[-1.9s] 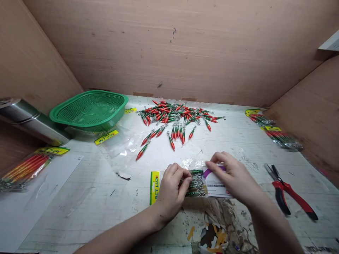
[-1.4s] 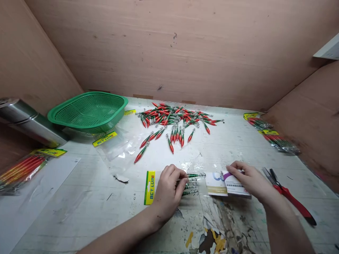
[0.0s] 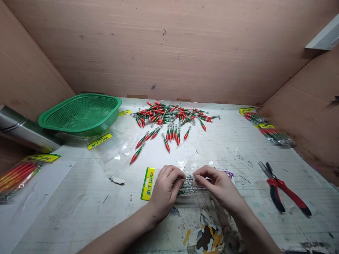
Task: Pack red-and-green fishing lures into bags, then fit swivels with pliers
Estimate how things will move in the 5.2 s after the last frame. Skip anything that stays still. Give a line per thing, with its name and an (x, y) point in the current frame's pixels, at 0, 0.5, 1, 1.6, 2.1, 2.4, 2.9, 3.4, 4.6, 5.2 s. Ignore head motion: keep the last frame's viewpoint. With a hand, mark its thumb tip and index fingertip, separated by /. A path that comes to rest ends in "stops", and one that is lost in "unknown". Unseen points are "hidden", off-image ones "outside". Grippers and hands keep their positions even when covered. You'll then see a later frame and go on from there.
left hand: (181, 177)/(185, 183) (183, 179)/(187, 184) (184, 181)/(188, 187) (189, 197)/(186, 172) (184, 189)/(188, 180) (183, 186)/(188, 185) (186, 185)/(188, 189) (186, 185)/(189, 190) (188, 201)/(191, 175) (177, 205)/(184, 182)
right hand: (194, 176)/(195, 180) (193, 179)/(194, 181) (192, 179)/(197, 184) (195, 191)/(195, 195) (195, 190)/(195, 192) (195, 190)/(194, 192) (193, 187)/(194, 194) (196, 188)/(193, 191) (197, 190)/(196, 199) (193, 194)/(190, 203)

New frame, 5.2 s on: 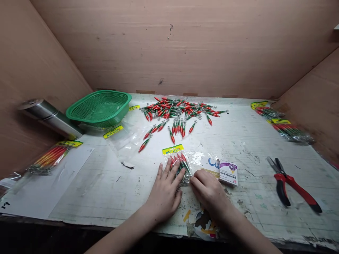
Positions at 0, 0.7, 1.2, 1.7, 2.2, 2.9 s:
left hand: (179, 189)/(187, 169) (186, 191)/(188, 165) (179, 198)/(182, 200) (176, 200)/(177, 197) (169, 195)/(175, 194) (167, 189)/(169, 196)
right hand: (194, 179)/(191, 187) (196, 179)/(194, 184) (183, 194)/(180, 197) (177, 206)/(182, 208) (262, 198)/(257, 183) (196, 187)/(194, 194)

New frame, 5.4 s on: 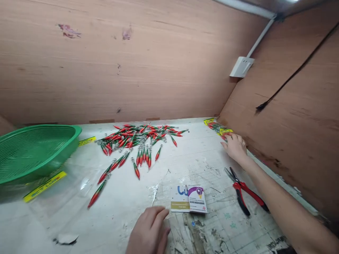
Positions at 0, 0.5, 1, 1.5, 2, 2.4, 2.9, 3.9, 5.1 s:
folded white and purple card: (189, 199) (174, 197) (155, 214) (145, 222) (145, 215) (143, 214) (144, 214) (144, 215) (143, 218)
red-and-green fishing lure: (158, 153) (158, 153) (174, 154) (148, 223) (149, 228) (148, 223) (148, 221) (149, 224) (148, 229)
red-and-green fishing lure: (136, 169) (136, 169) (136, 169) (136, 169) (134, 170) (154, 194) (145, 214) (146, 218) (146, 222)
red-and-green fishing lure: (149, 159) (149, 159) (149, 159) (149, 159) (149, 159) (149, 159) (149, 159) (161, 189) (145, 213)
red-and-green fishing lure: (147, 155) (147, 155) (147, 155) (147, 155) (147, 155) (147, 155) (147, 155) (147, 155) (161, 168)
left hand: (166, 227)/(170, 214) (192, 224)/(193, 216) outside/(157, 212) (133, 248)/(141, 209) (137, 241)/(136, 201) (136, 237)/(134, 200) (139, 240)/(134, 202) (138, 241)/(135, 203) (137, 240)/(136, 204)
right hand: (217, 143)/(218, 138) (162, 163)/(161, 158) (171, 155)/(171, 156) (153, 214)/(155, 221) (131, 173)/(134, 170) (156, 191)/(159, 195) (141, 186)/(143, 185) (163, 187)/(167, 188) (169, 168)/(176, 173)

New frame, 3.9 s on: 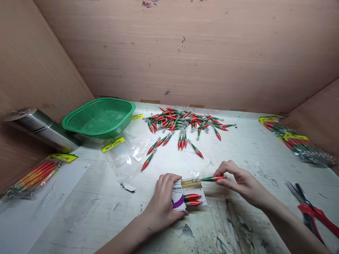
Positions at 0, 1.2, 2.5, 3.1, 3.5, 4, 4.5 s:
folded white and purple card: (187, 194) (186, 195) (190, 203) (190, 201) (192, 206) (191, 198) (213, 214)
red-and-green fishing lure: (193, 203) (193, 207) (195, 216) (196, 213) (198, 219) (200, 202) (227, 212)
red-and-green fishing lure: (191, 197) (192, 201) (195, 210) (196, 207) (198, 212) (198, 197) (222, 209)
red-and-green fishing lure: (212, 179) (192, 193) (195, 203) (195, 200) (198, 206) (196, 191) (218, 206)
red-and-green fishing lure: (197, 150) (217, 158) (195, 196) (196, 193) (197, 200) (198, 187) (222, 209)
red-and-green fishing lure: (147, 162) (147, 162) (146, 163) (208, 186) (195, 191) (187, 179) (201, 193)
left hand: (183, 212)/(182, 181) (183, 212)/(183, 182) (190, 224)/(188, 187) (188, 220)/(188, 185) (194, 226)/(190, 188) (191, 211)/(181, 180) (200, 203)/(197, 175)
right hand: (216, 177)/(216, 180) (222, 161)/(226, 168) (143, 165)/(142, 161) (215, 187)/(208, 185) (198, 191)/(197, 194) (198, 225)/(193, 208) (220, 224)/(206, 201)

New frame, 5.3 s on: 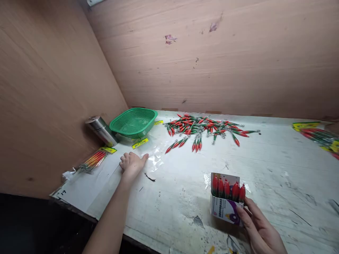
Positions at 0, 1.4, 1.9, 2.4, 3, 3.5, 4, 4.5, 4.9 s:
folded white and purple card: (226, 201) (219, 196) (219, 195) (210, 198) (220, 203) (231, 220) (232, 219) (241, 212) (241, 211)
clear lure bag with yellow header: (147, 157) (189, 162) (190, 161) (191, 160) (197, 167) (198, 191) (197, 194) (202, 195) (201, 198)
red-and-green fishing lure: (242, 195) (232, 190) (230, 189) (218, 189) (222, 185) hidden hidden hidden hidden
red-and-green fishing lure: (235, 193) (226, 187) (224, 187) (213, 189) (218, 187) hidden hidden hidden hidden
red-and-green fishing lure: (227, 190) (219, 185) (219, 185) (208, 189) (213, 190) hidden hidden hidden hidden
red-and-green fishing lure: (221, 188) (213, 183) (213, 184) (203, 189) (210, 192) hidden hidden hidden hidden
red-and-green fishing lure: (215, 186) (207, 181) (208, 183) (198, 189) (206, 194) hidden hidden hidden hidden
left hand: (147, 153)/(137, 153) (198, 162)/(202, 166) (196, 164)/(205, 165) (199, 167)/(208, 167) (208, 175)/(224, 186) (213, 209)/(223, 200) (208, 201)/(212, 207) (213, 198)/(217, 203) (210, 199)/(215, 203)
right hand: (240, 209)/(233, 195) (231, 205)/(233, 186) (232, 202)/(231, 185) (223, 204)/(219, 185) (232, 193)/(234, 185) (227, 197)/(223, 202) (235, 236)/(232, 214) (247, 230)/(235, 210) (249, 227)/(239, 207)

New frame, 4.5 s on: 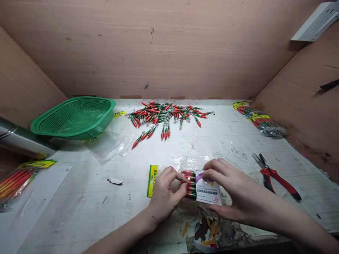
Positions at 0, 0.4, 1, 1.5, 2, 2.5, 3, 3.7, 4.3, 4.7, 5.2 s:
folded white and purple card: (206, 188) (206, 188) (206, 184) (211, 188) (225, 169) stops
left hand: (183, 183)/(186, 186) (181, 184)/(185, 186) (181, 183)/(186, 186) (181, 182)/(184, 185) (180, 180)/(183, 183) (181, 181)/(184, 184) (182, 182)/(186, 186) (182, 183)/(186, 187) (170, 187)/(179, 167) (179, 193)/(187, 182) (176, 187)/(186, 178)
right hand: (211, 200)/(202, 187) (212, 198)/(204, 184) (212, 197)/(203, 185) (222, 203)/(215, 187) (228, 181)/(226, 170) (206, 197)/(203, 198) (198, 200)/(198, 203) (194, 199)/(194, 202) (193, 200)/(192, 202) stops

